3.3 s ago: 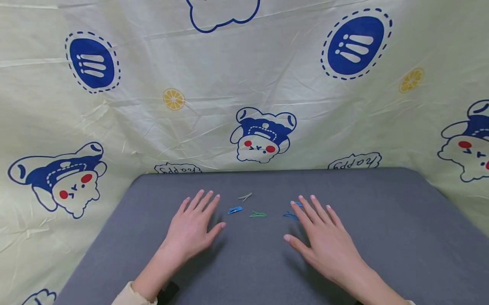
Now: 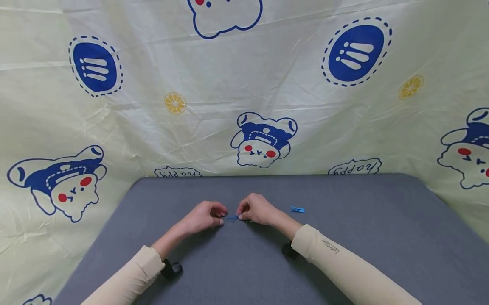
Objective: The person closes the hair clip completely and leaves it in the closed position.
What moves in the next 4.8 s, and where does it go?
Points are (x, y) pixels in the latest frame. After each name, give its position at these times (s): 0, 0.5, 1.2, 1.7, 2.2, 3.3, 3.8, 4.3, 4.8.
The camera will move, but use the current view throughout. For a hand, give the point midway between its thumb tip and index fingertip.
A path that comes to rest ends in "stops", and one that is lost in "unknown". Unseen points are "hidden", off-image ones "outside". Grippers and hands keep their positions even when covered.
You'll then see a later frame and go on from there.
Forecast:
blue snap hair clip: (232, 219) (236, 216) (240, 211) (248, 208) (254, 209) (264, 226) (263, 233) (260, 236) (259, 240)
left hand: (234, 216) (235, 215) (237, 207) (242, 208) (248, 210) (258, 227) (266, 234) (265, 236) (264, 239)
right hand: (247, 215) (249, 213) (255, 209) (262, 208) (267, 209) (277, 225) (275, 231) (272, 233) (271, 238)

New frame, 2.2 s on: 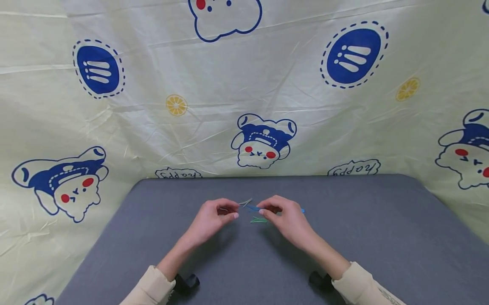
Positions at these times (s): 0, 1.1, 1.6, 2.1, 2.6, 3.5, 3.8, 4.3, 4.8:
blue snap hair clip: (254, 209) (264, 225) (262, 232) (260, 235) (259, 239) (259, 237) (260, 235) stops
left hand: (248, 211) (258, 226) (266, 234) (265, 235) (264, 238) (265, 238) (267, 235) stops
right hand: (267, 209) (277, 225) (275, 230) (272, 232) (271, 237) (271, 238) (272, 235) (274, 231) (273, 229)

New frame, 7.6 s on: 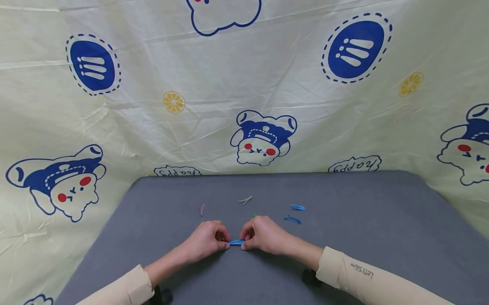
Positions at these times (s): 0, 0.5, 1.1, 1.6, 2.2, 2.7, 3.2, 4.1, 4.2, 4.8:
left hand: (239, 242) (239, 244) (238, 236) (239, 211) (241, 197) stops
right hand: (250, 243) (252, 244) (261, 236) (267, 219) (264, 204) (260, 195) (258, 196) (258, 196) (259, 196) (261, 193)

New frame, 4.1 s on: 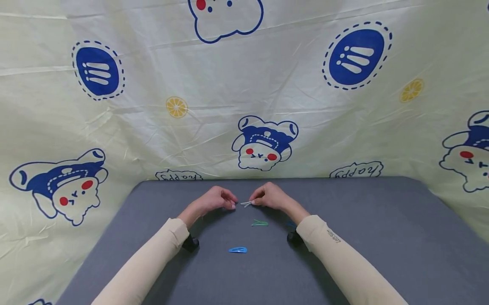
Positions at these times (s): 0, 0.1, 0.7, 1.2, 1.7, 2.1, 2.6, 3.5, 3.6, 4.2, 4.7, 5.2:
white snap hair clip: (248, 203) (248, 203) (252, 200) (254, 199) (255, 205) (259, 209) (265, 216) (274, 230) (274, 230) (271, 238) (269, 244) (269, 249)
left hand: (245, 202) (245, 202) (245, 203) (247, 202) (249, 206) (252, 209) (257, 217) (264, 230) (265, 231) (277, 239) (275, 246) (273, 250)
right hand: (259, 201) (260, 201) (263, 198) (264, 198) (267, 204) (272, 209) (278, 217) (287, 230) (287, 231) (284, 238) (281, 240) (282, 248)

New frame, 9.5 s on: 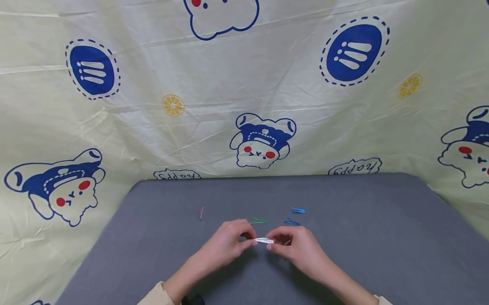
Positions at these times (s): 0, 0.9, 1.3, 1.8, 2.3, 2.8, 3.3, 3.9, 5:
left hand: (265, 241) (262, 243) (263, 245) (263, 247) (263, 248) (262, 245) (257, 227) (255, 220) (257, 221)
right hand: (274, 242) (272, 245) (273, 246) (274, 247) (275, 247) (276, 243) (276, 228) (272, 219) (269, 220)

